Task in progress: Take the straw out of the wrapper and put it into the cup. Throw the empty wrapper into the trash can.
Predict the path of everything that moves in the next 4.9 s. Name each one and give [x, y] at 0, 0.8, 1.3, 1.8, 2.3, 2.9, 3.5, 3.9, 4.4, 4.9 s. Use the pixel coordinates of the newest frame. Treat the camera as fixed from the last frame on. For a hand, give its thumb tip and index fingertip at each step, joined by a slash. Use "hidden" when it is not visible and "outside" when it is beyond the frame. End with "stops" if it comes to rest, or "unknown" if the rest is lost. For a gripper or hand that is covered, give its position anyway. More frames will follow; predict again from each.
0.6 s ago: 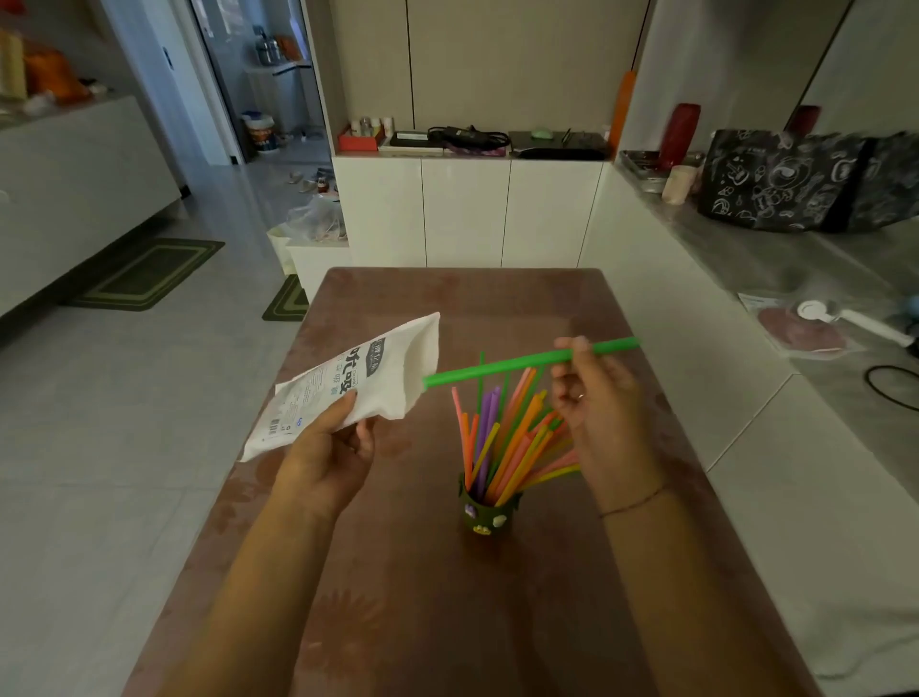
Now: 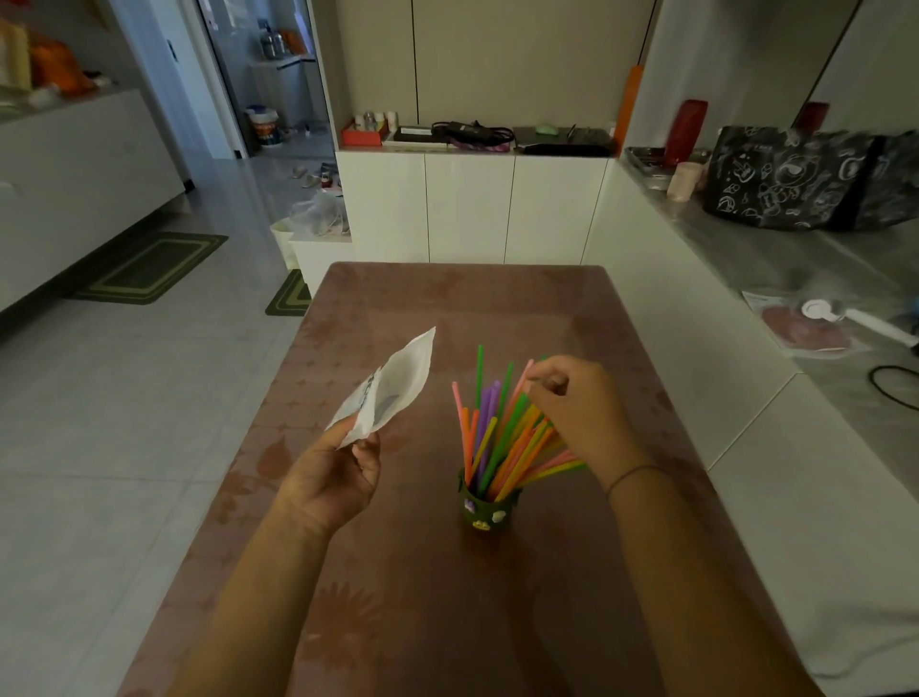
white printed straw wrapper: [385, 388] [401, 395] [354, 391] [321, 489] [302, 548] [261, 524] outside outside outside outside
left hand: [360, 432]/[376, 397] [383, 427]/[403, 405] [328, 411]/[333, 409] [272, 482]/[283, 487] [204, 494]/[282, 504] [229, 541]/[246, 533] outside outside outside outside
right hand: [528, 383]/[523, 377] [435, 376]/[428, 351] [403, 312]/[399, 309] [356, 452]/[342, 442] [342, 452]/[305, 464] [298, 497]/[286, 493] outside outside outside outside

